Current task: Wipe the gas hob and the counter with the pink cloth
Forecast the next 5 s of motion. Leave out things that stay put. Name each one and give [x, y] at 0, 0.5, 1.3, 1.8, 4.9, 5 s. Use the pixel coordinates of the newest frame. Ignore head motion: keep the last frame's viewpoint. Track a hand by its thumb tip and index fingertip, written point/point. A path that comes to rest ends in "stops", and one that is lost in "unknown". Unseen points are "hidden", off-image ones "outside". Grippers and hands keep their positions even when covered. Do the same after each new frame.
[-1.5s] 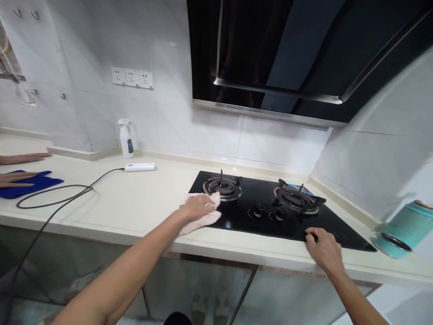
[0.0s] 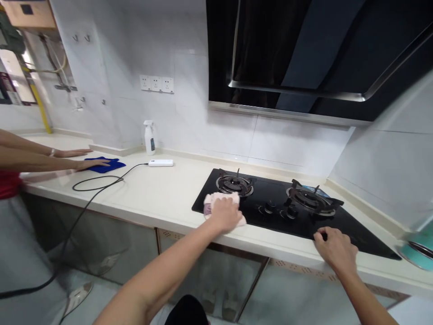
pink cloth: [224, 208] [254, 232] [138, 211] [269, 247] [205, 182] [204, 184]
left hand: [242, 213]/[237, 210] [269, 241]/[268, 235] [154, 203]/[152, 203] [300, 282]/[288, 246] [215, 181]/[214, 181] [214, 184]/[214, 184]

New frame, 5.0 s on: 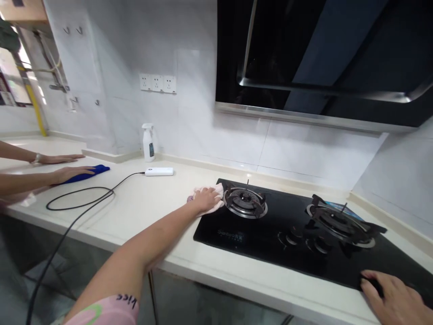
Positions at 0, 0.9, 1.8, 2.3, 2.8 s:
pink cloth: [208, 199] [209, 258] [221, 267] [156, 249] [183, 213]
left hand: [221, 198]/[220, 197] [231, 269]/[226, 259] [248, 281]/[244, 268] [173, 238]/[171, 237] [195, 206]/[192, 198]

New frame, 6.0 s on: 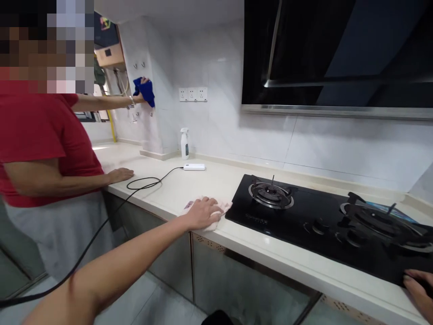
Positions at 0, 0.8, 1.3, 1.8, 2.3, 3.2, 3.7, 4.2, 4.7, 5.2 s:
pink cloth: [207, 213] [156, 211] [235, 241] [322, 268] [318, 275] [413, 302] outside [284, 259] outside outside
left hand: [220, 214]/[222, 214] [167, 200]/[170, 199] [254, 246]/[252, 236] outside/[362, 275] [284, 257]/[289, 232] [240, 221]/[243, 211] [248, 223]/[246, 214] stops

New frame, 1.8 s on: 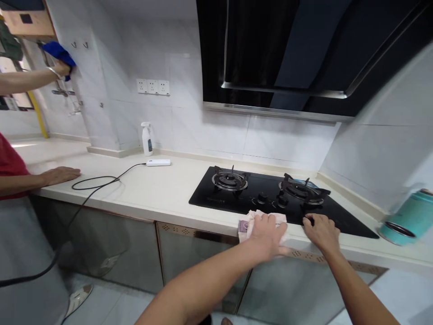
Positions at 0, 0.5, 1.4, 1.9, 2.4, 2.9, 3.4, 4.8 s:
pink cloth: [262, 229] [257, 234] [307, 235] [325, 243] [237, 229] [334, 247] [370, 265] [320, 282]
left hand: [292, 254]/[284, 227] [235, 226]/[239, 207] [203, 207]/[206, 199] [209, 207]/[208, 201] stops
right hand: [308, 217]/[307, 217] [248, 237]/[253, 220] [303, 225]/[304, 226] [325, 233]/[325, 236] [224, 239]/[225, 225] [329, 245]/[333, 239] [386, 249]/[403, 266] [322, 266]/[340, 269]

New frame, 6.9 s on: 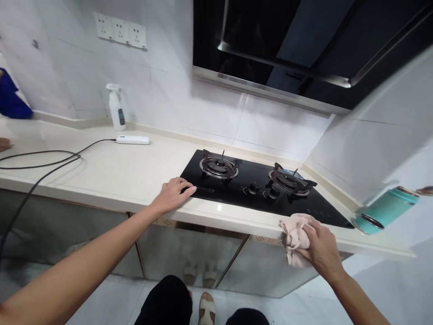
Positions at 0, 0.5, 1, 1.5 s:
pink cloth: [298, 237] [198, 221] [196, 218] [239, 226]
left hand: [195, 187]/[194, 191] [187, 190]/[189, 176] [208, 233]/[213, 206] [253, 240]/[254, 219]
right hand: [294, 236]/[299, 227] [175, 222]/[183, 203] [260, 199]/[253, 196] [260, 206]/[263, 198]

